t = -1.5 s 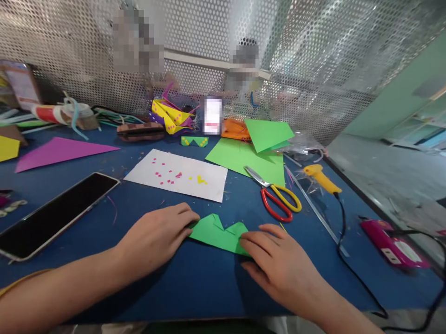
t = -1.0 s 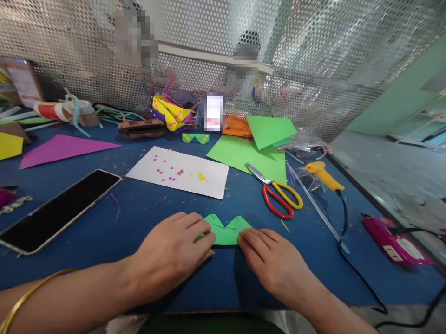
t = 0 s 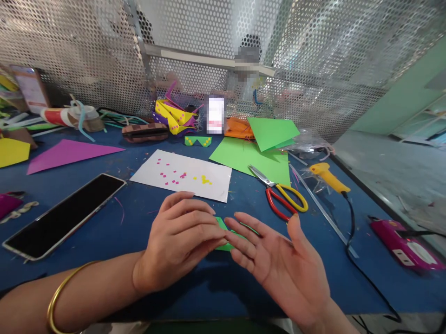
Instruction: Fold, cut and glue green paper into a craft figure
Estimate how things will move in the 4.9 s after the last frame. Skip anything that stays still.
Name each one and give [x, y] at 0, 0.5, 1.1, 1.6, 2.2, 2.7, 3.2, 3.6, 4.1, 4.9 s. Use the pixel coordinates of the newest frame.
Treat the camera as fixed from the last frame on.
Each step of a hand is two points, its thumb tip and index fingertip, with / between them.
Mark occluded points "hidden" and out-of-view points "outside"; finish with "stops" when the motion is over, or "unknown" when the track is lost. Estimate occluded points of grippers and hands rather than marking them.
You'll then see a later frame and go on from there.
folded green paper with two peaks: [223, 238] [223, 238] [223, 238] [223, 238] [223, 238] [223, 238] [235, 239] [236, 237] [233, 237] [232, 236]
left hand: [225, 233]/[227, 234] [222, 233]/[224, 238] [220, 214]/[211, 221] [219, 231]/[225, 238] [216, 215]/[212, 225] [209, 206]/[208, 209] [226, 249]/[228, 250] [229, 247]/[229, 249] [228, 242]/[226, 251] [227, 240]/[226, 248]
right hand: [290, 211]/[236, 216] [295, 218]/[237, 218] [307, 215]/[246, 208] [302, 216]/[238, 211] [305, 213]/[246, 208] [280, 242]/[263, 221] [252, 254]/[245, 247] [250, 250]/[243, 247] [242, 247]/[238, 253] [245, 242]/[242, 248]

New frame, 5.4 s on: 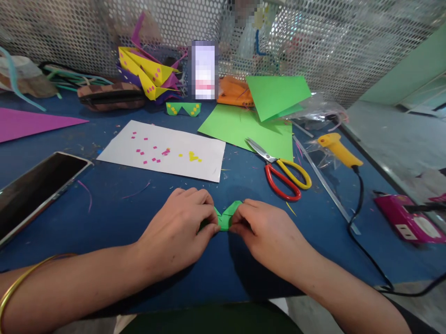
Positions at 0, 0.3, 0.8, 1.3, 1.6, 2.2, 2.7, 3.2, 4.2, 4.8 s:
left hand: [214, 222]/[213, 232] [213, 221]/[211, 230] [228, 253]/[225, 238] [231, 260]/[222, 242] [227, 258]/[234, 231] [229, 259]/[225, 241] [232, 268]/[240, 239] [237, 271]/[242, 240] [251, 256]/[246, 237] [247, 255]/[240, 244]
right hand: [236, 223]/[237, 230] [238, 222]/[241, 225] [236, 223]/[242, 227] [240, 224]/[243, 231] [241, 223]/[244, 230] [246, 224]/[249, 232] [246, 222]/[251, 229] [249, 226]/[252, 228] [255, 220]/[258, 226] [264, 220]/[266, 227]

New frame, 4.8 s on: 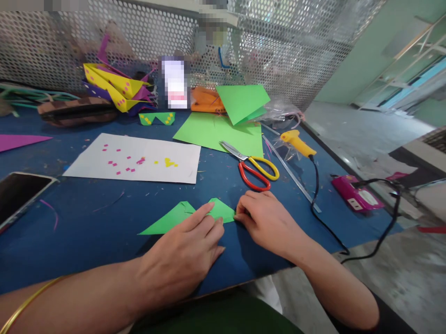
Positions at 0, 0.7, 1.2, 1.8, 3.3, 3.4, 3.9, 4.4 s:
left hand: [225, 248]/[219, 239] [227, 247]/[233, 223] [225, 244]/[232, 223] [226, 244]/[222, 233] [187, 223]/[188, 232] [187, 222]/[186, 234] [187, 224]/[186, 234] [178, 225]/[176, 236]
right hand: [239, 214]/[242, 219] [238, 213]/[245, 220] [241, 212]/[245, 217] [235, 247]/[226, 218] [209, 262]/[203, 228] [210, 262]/[203, 228] [192, 267]/[190, 231] [197, 266]/[190, 233]

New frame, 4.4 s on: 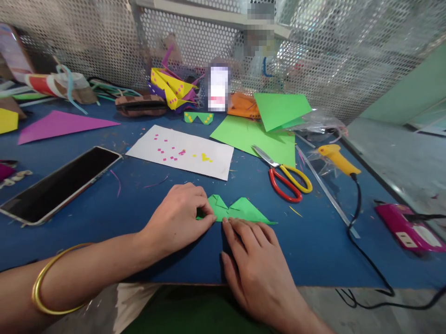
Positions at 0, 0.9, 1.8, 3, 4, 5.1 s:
left hand: [210, 213]/[208, 222] [207, 212]/[201, 221] [198, 212]/[192, 221] [185, 212]/[183, 220] [194, 249]/[198, 222] [198, 250]/[198, 219]
right hand: [225, 253]/[221, 222] [225, 252]/[218, 223] [216, 250]/[210, 222] [202, 254]/[195, 220] [197, 264]/[193, 228] [244, 246]/[242, 220]

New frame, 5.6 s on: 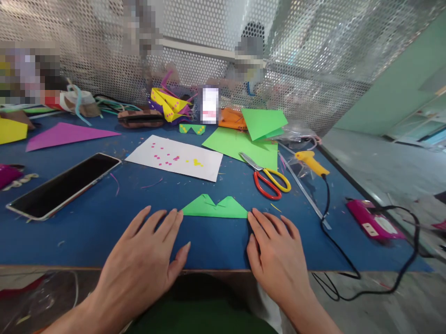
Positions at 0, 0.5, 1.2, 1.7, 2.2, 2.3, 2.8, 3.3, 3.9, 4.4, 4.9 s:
left hand: [188, 242]/[186, 214] [191, 240]/[186, 214] [191, 217]/[197, 214] [211, 210]/[207, 217] [210, 208]/[211, 214] [210, 207]/[210, 214] [208, 203]/[205, 211] [208, 204]/[201, 207] [218, 233]/[219, 216] [216, 233]/[220, 217] [221, 233]/[223, 216]
right hand: [251, 233]/[245, 214] [262, 226]/[258, 214] [223, 221]/[223, 224] [225, 213]/[222, 220] [223, 208]/[221, 214] [225, 209]/[223, 215] [225, 212]/[226, 214] [225, 211]/[227, 208] [225, 209]/[228, 207] [230, 209]/[230, 213] [233, 208]/[235, 212]

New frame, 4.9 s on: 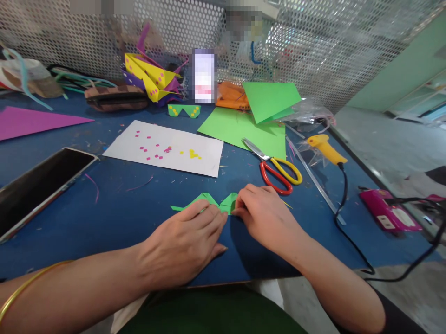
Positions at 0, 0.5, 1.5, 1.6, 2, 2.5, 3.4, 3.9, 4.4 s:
left hand: [228, 243]/[228, 219] [234, 248]/[224, 230] [234, 246]/[232, 221] [234, 246]/[234, 220] [234, 247]/[235, 219] [234, 247]/[238, 215] [235, 242]/[241, 212] [232, 244]/[232, 223] [185, 214]/[192, 213]
right hand: [239, 207]/[241, 213] [240, 209]/[243, 214] [253, 208]/[256, 214] [254, 208]/[257, 214] [252, 206]/[258, 207] [259, 206]/[262, 207] [243, 243]/[242, 213] [233, 251]/[239, 210] [210, 256]/[204, 218]

